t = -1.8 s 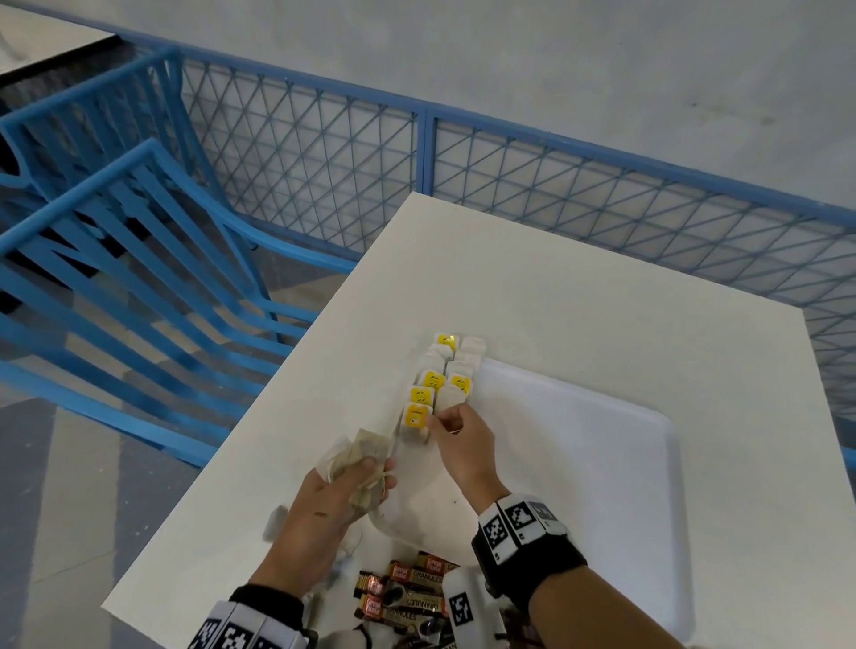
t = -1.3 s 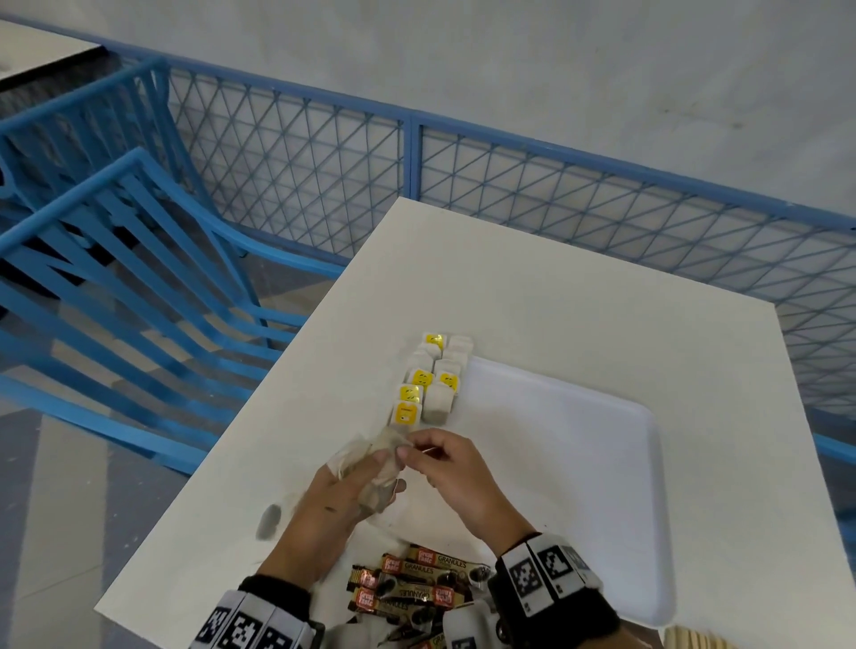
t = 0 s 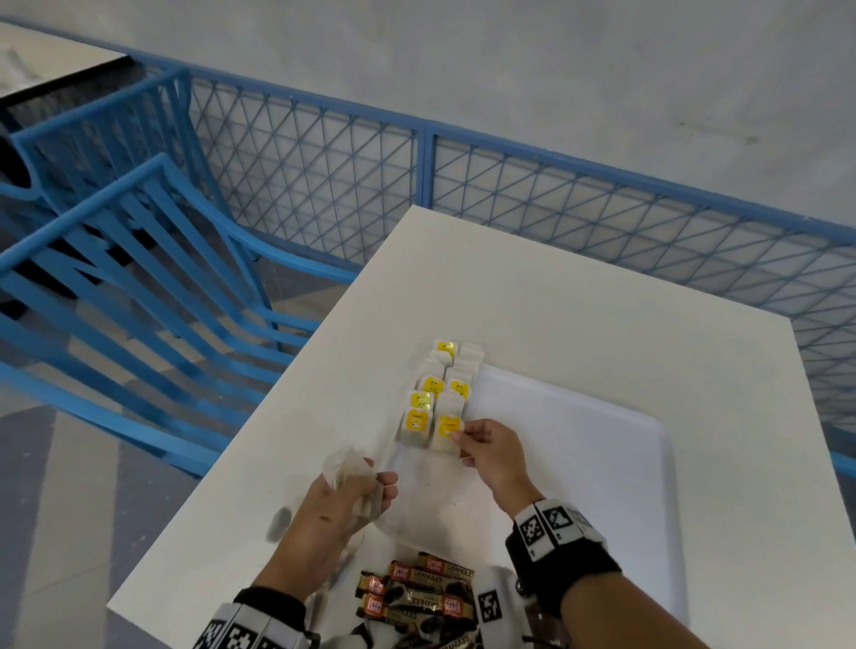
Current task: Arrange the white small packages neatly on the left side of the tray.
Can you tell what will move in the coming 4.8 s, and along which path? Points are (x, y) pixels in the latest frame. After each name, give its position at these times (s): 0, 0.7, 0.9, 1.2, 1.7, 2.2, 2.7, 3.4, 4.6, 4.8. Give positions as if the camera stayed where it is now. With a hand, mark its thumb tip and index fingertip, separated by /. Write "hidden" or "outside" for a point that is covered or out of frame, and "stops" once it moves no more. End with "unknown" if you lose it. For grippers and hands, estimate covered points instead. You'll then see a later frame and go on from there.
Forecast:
bunch of white tea bags: (354, 482) (365, 482) (373, 494) (368, 499) (374, 483) (362, 480) (328, 478) (354, 470) stops
white tea bag: hidden hidden hidden (406, 486) (418, 502) (402, 513) (404, 449) (410, 437) stops
left hand: (373, 478)/(379, 470) (374, 451)/(387, 463) (367, 449)/(401, 461) (376, 461)/(400, 467) (415, 472)/(410, 476) (402, 504)/(394, 478) (350, 468)/(358, 465) (370, 473)/(380, 452) (367, 483)/(381, 464) (367, 478)/(381, 465)
right hand: (451, 434)/(459, 435) (432, 420)/(439, 426) (388, 481)/(397, 463) (394, 493)/(416, 490) (414, 511)/(417, 506) (412, 509)/(407, 484) (414, 467)/(423, 464) (401, 446)/(412, 467) (441, 459)/(447, 460) (439, 456)/(451, 456)

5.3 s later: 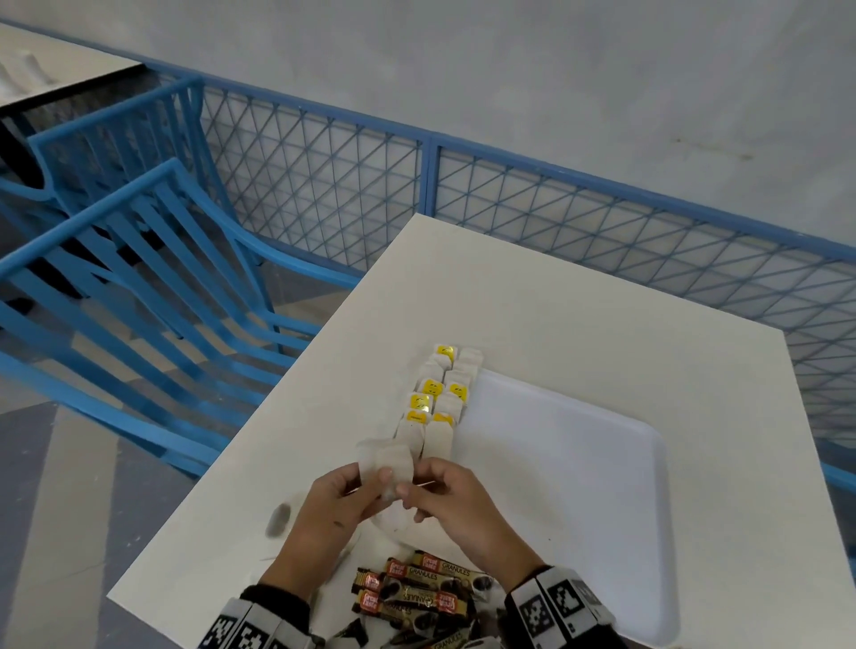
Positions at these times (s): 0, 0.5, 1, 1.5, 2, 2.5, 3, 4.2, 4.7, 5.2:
white tea bag: (396, 464) (445, 466) (436, 456) stops
bunch of yellow-tagged tea bags: hidden hidden hidden (307, 551) (287, 576) (280, 588) (276, 599) (453, 487) (467, 487) (445, 492)
left hand: (389, 472)/(403, 469) (398, 471)/(396, 480) (397, 465)/(393, 457) (298, 480)/(305, 475) (289, 530)/(286, 502) (252, 536)/(254, 536) (300, 621)/(286, 567) (464, 460)/(480, 451) (487, 466)/(492, 443) (475, 484)/(477, 460)
right hand: (396, 484)/(394, 479) (440, 484)/(448, 486) (432, 469)/(458, 457) (421, 468)/(428, 463) (334, 516)/(300, 482) (346, 511)/(325, 496) (333, 576)/(310, 548) (469, 474)/(469, 450) (483, 476)/(484, 457) (512, 479)/(499, 473)

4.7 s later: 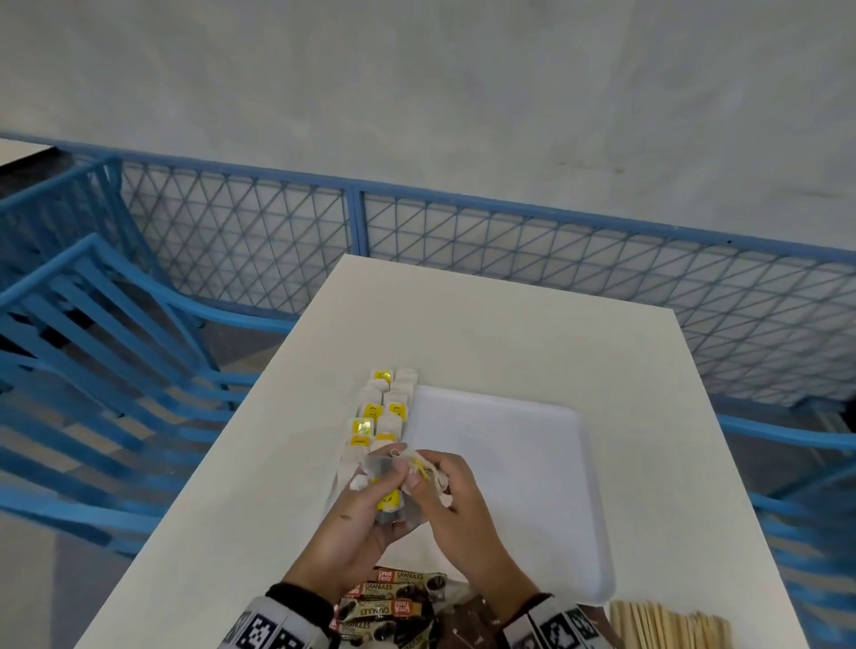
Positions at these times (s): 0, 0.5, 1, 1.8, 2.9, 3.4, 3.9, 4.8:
bunch of yellow-tagged tea bags: (391, 484) (374, 494) (358, 495) (288, 497) (256, 511) (276, 505) (285, 508) (301, 509)
grey-white tea bag: (427, 472) (442, 479) (457, 479) (444, 491) (344, 488) (337, 493) (329, 499) (329, 499)
tea bag with yellow tag: hidden hidden hidden hidden hidden (331, 477) (364, 471) (367, 476)
left hand: (408, 463)/(416, 444) (403, 483)/(404, 462) (375, 484)/(383, 457) (298, 475)/(303, 451) (278, 490)/(276, 471) (307, 482)/(306, 466) (314, 494)/(327, 475) (329, 496)/(344, 480)
right hand: (405, 472)/(407, 457) (437, 472)/(426, 470) (464, 464)/(455, 461) (456, 481)/(450, 480) (345, 472)/(343, 451) (324, 480)/(328, 484) (374, 454)/(363, 450) (374, 478)/(358, 469)

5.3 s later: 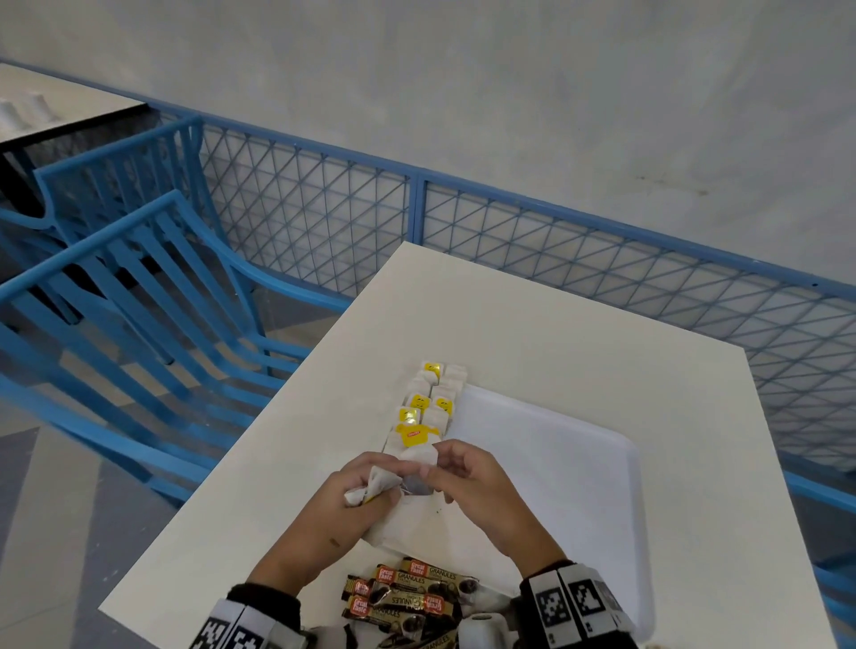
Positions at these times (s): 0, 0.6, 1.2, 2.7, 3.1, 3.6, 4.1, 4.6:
bunch of yellow-tagged tea bags: (374, 487) (370, 503) (370, 507) (319, 508) (335, 494) (336, 480) (368, 489) (350, 491)
tea bag with yellow tag: (417, 462) (422, 485) (411, 480) (413, 480) hidden hidden hidden hidden
tea bag with yellow tag: hidden hidden hidden hidden (357, 505) (415, 481) (404, 491) (385, 500)
left hand: (396, 489)/(419, 474) (396, 497)/(415, 487) (392, 502)/(417, 491) (339, 503)/(353, 479) (359, 491)/(363, 465) (358, 482)/(363, 469) (405, 491)/(400, 483) (386, 491)/(383, 486)
right hand: (417, 466)/(418, 460) (428, 456)/(413, 458) (407, 456)/(410, 409) (419, 463)/(416, 457) (364, 474)/(379, 487) (423, 476)/(430, 480) (395, 499)/(391, 495) (389, 493)/(385, 480)

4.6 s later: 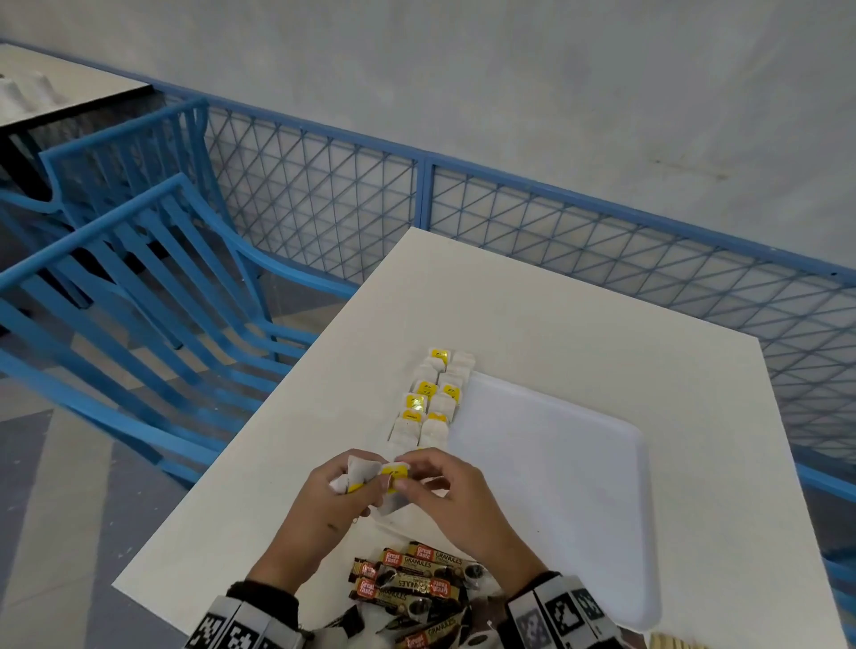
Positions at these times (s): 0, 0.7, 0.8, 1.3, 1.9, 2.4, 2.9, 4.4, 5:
bunch of yellow-tagged tea bags: (357, 476) (305, 493) (306, 495) (309, 493) (334, 475) (335, 481) (334, 485) (333, 503) hidden
white tea bag: hidden hidden hidden hidden (359, 477) (401, 458) (435, 468) hidden (420, 472)
tea bag with yellow tag: hidden hidden hidden hidden hidden hidden hidden (399, 462) (445, 489)
left hand: (393, 477)/(390, 472) (322, 477)/(331, 470) (324, 479)/(330, 473) (326, 477)/(333, 468) (351, 453)/(363, 448) (356, 469)/(369, 462) (356, 472)/(368, 469) (355, 465)/(366, 466) (365, 501)/(363, 480)
right hand: (396, 479)/(393, 466) (399, 482)/(404, 475) (389, 482)/(397, 474) (391, 461)/(397, 453) (354, 493)/(366, 495) (424, 468)/(420, 467) (435, 472)/(436, 452) (401, 473)/(410, 474) (439, 480)/(447, 482)

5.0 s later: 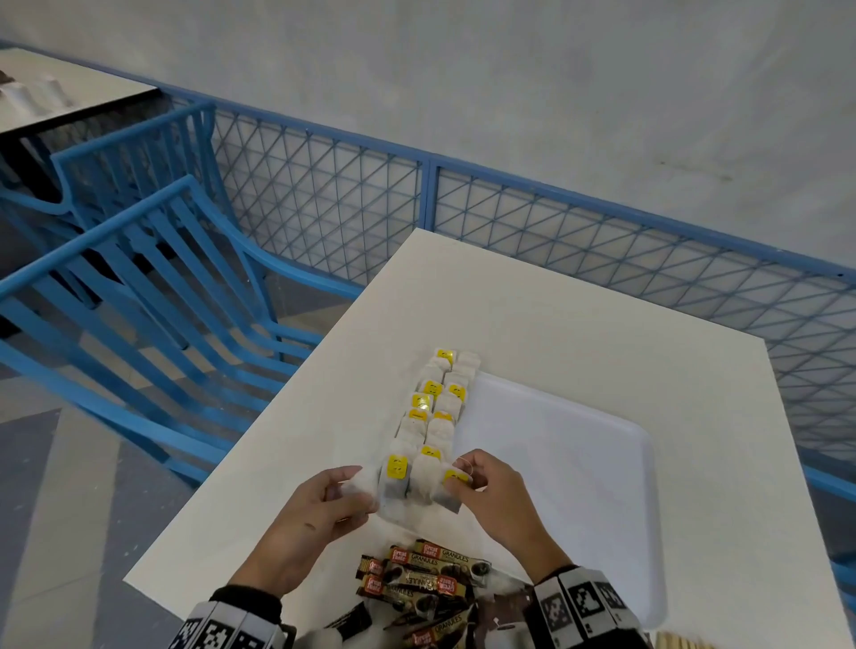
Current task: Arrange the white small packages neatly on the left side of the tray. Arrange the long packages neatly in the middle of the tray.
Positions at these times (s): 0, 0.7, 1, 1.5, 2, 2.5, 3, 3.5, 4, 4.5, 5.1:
tea bag with yellow tag: (452, 487) (445, 496) (435, 499) (423, 496) stops
grey-white tea bag: (360, 488) (368, 487) (389, 485) (395, 491) stops
bunch of long black coffee sachets: (419, 586) (419, 586) (419, 586) (419, 586) (419, 586) (410, 604) (422, 614) (427, 608) (420, 597) (429, 585) (442, 560)
left hand: (373, 499)/(371, 477) (385, 488)/(381, 486) (398, 485)/(390, 485) (396, 495)/(384, 483) (384, 488)/(386, 476) (367, 633)/(362, 581) (382, 636)/(373, 629) outside/(415, 620) (387, 611)/(400, 569) (396, 584)/(427, 545) (423, 566)/(430, 543)
right hand: (446, 478)/(454, 480) (438, 486)/(445, 487) (432, 496)/(435, 490) (422, 489)/(426, 474) (440, 475)/(446, 465) (423, 594)/(424, 561) (485, 591)/(493, 579) outside/(449, 638) (439, 645)/(432, 618) (456, 567)/(457, 539) (479, 551)/(482, 558)

